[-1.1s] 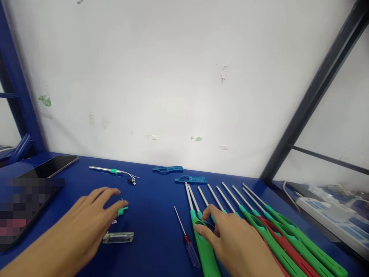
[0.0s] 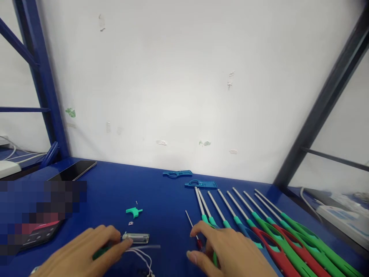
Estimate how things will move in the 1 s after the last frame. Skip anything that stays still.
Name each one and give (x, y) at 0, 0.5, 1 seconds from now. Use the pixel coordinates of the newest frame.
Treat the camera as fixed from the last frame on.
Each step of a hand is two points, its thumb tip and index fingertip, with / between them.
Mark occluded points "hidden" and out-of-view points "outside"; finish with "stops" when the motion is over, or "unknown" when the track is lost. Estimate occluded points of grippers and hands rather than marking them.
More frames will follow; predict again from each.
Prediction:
right hand: (192, 253)/(188, 241) (190, 276)/(178, 243) (185, 265)/(177, 239)

